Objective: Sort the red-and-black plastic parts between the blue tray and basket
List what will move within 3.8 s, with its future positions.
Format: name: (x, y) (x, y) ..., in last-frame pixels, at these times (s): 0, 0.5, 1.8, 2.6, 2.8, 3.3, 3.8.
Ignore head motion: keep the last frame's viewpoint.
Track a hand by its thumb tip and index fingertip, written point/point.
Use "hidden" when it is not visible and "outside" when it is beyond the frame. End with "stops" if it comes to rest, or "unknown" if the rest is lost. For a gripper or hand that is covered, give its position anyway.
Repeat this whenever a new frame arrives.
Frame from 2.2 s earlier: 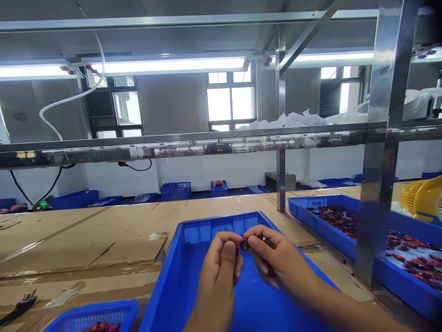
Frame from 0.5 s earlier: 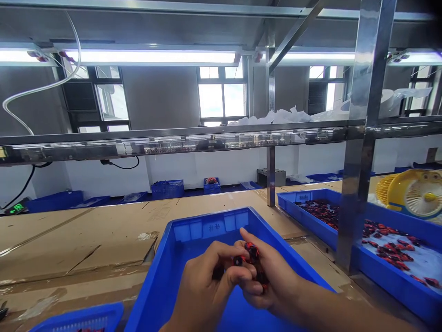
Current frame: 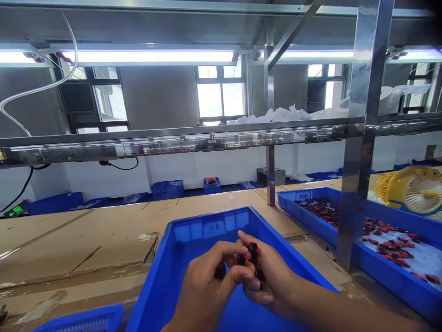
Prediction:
handful of red-and-black plastic parts: (251, 259) (250, 272) (259, 262) (250, 274) (250, 274) (254, 244) (253, 261)
left hand: (249, 264)/(248, 255) (218, 239)/(230, 223) (223, 240)/(222, 230) (238, 261)/(238, 226) (241, 264)/(238, 227) outside unknown
right hand: (240, 233)/(244, 258) (237, 232)/(231, 256) (242, 238)/(240, 251) (234, 238)/(227, 269) (234, 237)/(226, 261) (241, 227)/(240, 236) (235, 243)/(236, 252)

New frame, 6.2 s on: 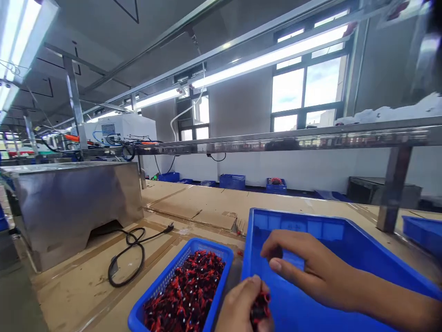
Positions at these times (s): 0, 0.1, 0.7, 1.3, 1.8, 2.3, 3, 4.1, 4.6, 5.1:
handful of red-and-black plastic parts: hidden (275, 280) (338, 239) (334, 247) (334, 248) (326, 244) (321, 249) (328, 237) (330, 253) (326, 257)
right hand: (270, 267)/(266, 264) (297, 279)/(286, 259) (348, 242)/(340, 227) (347, 250)/(334, 238) (346, 251)/(335, 238) (355, 240)/(343, 234) (344, 238)/(340, 242) (361, 225)/(358, 233) (354, 261)/(332, 242) (351, 263)/(329, 248)

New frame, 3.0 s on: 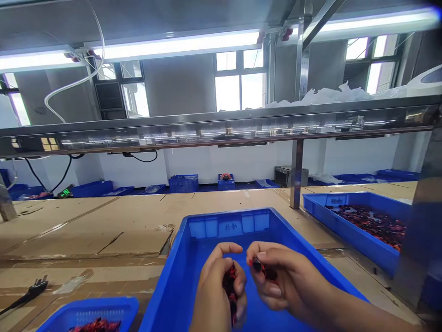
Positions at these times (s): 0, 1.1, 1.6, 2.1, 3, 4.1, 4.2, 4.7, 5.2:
handful of red-and-black plastic parts: (231, 288) (228, 282) (232, 310) (235, 304) (234, 304) (238, 304) (239, 301) (237, 295) (242, 286)
left hand: (234, 253)/(241, 251) (228, 248)/(265, 253) (243, 248)/(238, 317) (221, 238)/(256, 244) (226, 242)/(251, 255) (242, 246)/(260, 278) (245, 247)/(260, 277) (222, 238)/(250, 250) (234, 267)/(247, 250)
right hand: (256, 258)/(252, 265) (272, 234)/(270, 244) (263, 299)/(239, 278) (262, 297)/(240, 280) (253, 302)/(246, 284) (257, 291)/(248, 271) (258, 286)/(249, 265) (264, 231)/(263, 253) (251, 304)/(235, 281)

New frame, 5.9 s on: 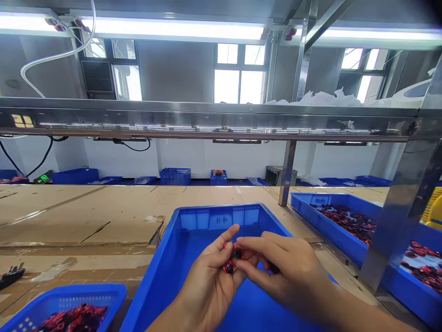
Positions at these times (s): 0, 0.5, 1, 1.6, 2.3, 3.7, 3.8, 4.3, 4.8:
handful of red-and-black plastic parts: (231, 263) (230, 265) (232, 260) (276, 278) (264, 265) hidden hidden hidden hidden
left hand: (234, 244)/(233, 227) (234, 242)/(235, 228) (226, 235)/(236, 239) (237, 237)/(243, 240) (250, 258)/(248, 230) outside outside (235, 242)/(236, 226) (253, 265)/(254, 248)
right hand: (243, 262)/(238, 245) (245, 264)/(231, 254) (241, 270)/(229, 258) (250, 279)/(243, 266) (243, 232)/(242, 259) outside outside (263, 257)/(256, 257) (270, 276)/(260, 263)

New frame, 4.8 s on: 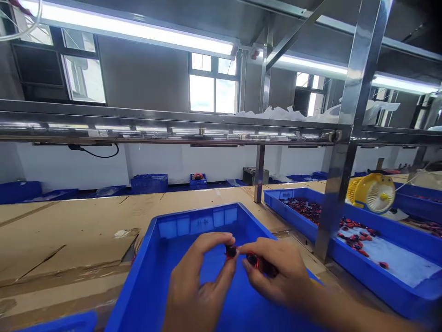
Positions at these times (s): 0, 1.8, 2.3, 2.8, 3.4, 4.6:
left hand: (230, 254)/(230, 239) (222, 296)/(214, 274) unknown

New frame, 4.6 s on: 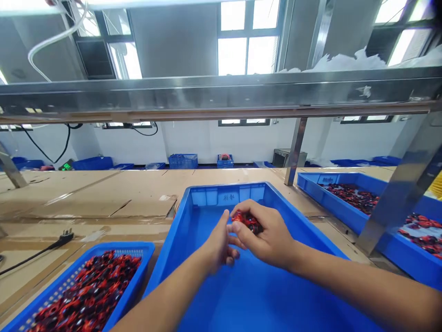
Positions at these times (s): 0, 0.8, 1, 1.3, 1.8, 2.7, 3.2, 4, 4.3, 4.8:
handful of red-and-black plastic parts: (247, 222) (245, 229) (247, 253) (251, 248) (233, 228) (230, 226) (230, 226) (232, 228) (230, 225) (231, 223)
right hand: (235, 225)/(231, 219) (238, 234)/(230, 229) (238, 232)/(230, 229) (242, 212)/(240, 216) (244, 225)/(234, 214) (251, 202)/(239, 201) (250, 201)/(239, 206) (232, 230)/(233, 219) (233, 230)/(235, 216) (241, 225)/(235, 213)

